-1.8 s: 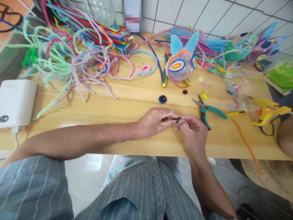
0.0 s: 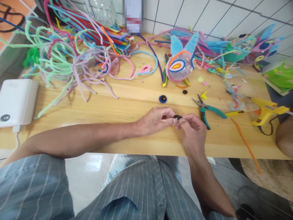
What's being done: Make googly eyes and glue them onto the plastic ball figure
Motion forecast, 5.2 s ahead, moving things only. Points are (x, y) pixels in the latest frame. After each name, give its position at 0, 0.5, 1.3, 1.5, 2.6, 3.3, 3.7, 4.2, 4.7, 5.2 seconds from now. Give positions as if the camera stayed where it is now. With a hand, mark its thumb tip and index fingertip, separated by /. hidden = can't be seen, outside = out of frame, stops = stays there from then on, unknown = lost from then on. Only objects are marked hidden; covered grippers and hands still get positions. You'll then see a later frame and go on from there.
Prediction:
black googly eye: (177, 117) (177, 119) (178, 120) (176, 119) (176, 116) (173, 108) (173, 106) stops
yellow hot glue gun: (268, 110) (268, 110) (268, 110) (268, 110) (274, 110) (226, 101) (210, 104) stops
left hand: (178, 121)/(171, 124) (177, 123)/(172, 127) (179, 127)/(171, 128) (177, 126)/(169, 126) (178, 124)/(171, 124) (179, 114)/(172, 115) (179, 110)/(173, 115) stops
right hand: (179, 119)/(180, 121) (179, 122)/(179, 126) (179, 123)/(180, 127) (180, 123)/(179, 124) (256, 112)/(264, 115) (216, 111)/(213, 110) (203, 116)/(202, 114) (202, 115)/(201, 114) (203, 114)/(201, 113) (205, 114)/(201, 117)

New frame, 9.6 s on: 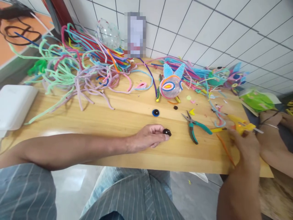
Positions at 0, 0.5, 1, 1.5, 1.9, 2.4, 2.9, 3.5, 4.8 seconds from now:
black googly eye: (167, 132) (167, 132) (165, 137) (169, 137) (169, 136) (172, 137) (171, 138) (172, 135) (171, 138)
left hand: (174, 137)/(162, 139) (173, 137)/(162, 140) (171, 147)/(162, 147) (169, 138)/(165, 140) (170, 138)/(166, 140) (173, 142)/(172, 134) (170, 140)/(171, 137) (171, 139)/(172, 133) (172, 142)/(169, 136)

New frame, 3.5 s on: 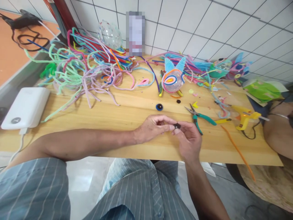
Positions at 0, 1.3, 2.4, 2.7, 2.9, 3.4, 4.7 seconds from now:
black googly eye: (177, 126) (176, 128) (181, 128) (185, 129) (184, 129) (184, 129) (178, 129)
left hand: (176, 129)/(176, 125) (177, 131)/(174, 127) (176, 134)/(184, 127) (180, 149)/(189, 125) (178, 145)/(188, 125) (180, 166)/(180, 126) (176, 131)/(174, 126)
right hand: (175, 129)/(178, 124) (174, 131)/(175, 125) (178, 130)/(183, 126) (180, 131)/(186, 126) (179, 131)/(186, 127) (179, 132)/(186, 127) (175, 133)/(178, 127)

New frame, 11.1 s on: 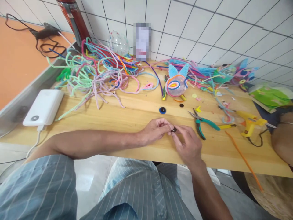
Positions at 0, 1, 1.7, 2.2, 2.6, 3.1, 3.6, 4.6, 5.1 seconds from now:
black googly eye: (174, 130) (177, 118) (175, 116) stops
teal-handled pliers: (201, 121) (201, 121) (203, 120) (210, 117) (216, 118) stops
left hand: (176, 126)/(170, 129) (164, 115)/(163, 106) (161, 109)/(163, 100) (167, 113)/(154, 118) (171, 139)/(160, 136) (171, 139)/(162, 136) (171, 139)/(162, 136) (170, 134)/(171, 132) (168, 107)/(167, 112)
right hand: (174, 132)/(172, 126) (174, 121)/(172, 118) (209, 121)/(205, 119) (210, 116)/(208, 114) (194, 112)/(192, 115) (186, 104)/(184, 106) (194, 100)/(193, 99) (169, 128)/(160, 121) (197, 107)/(192, 108)

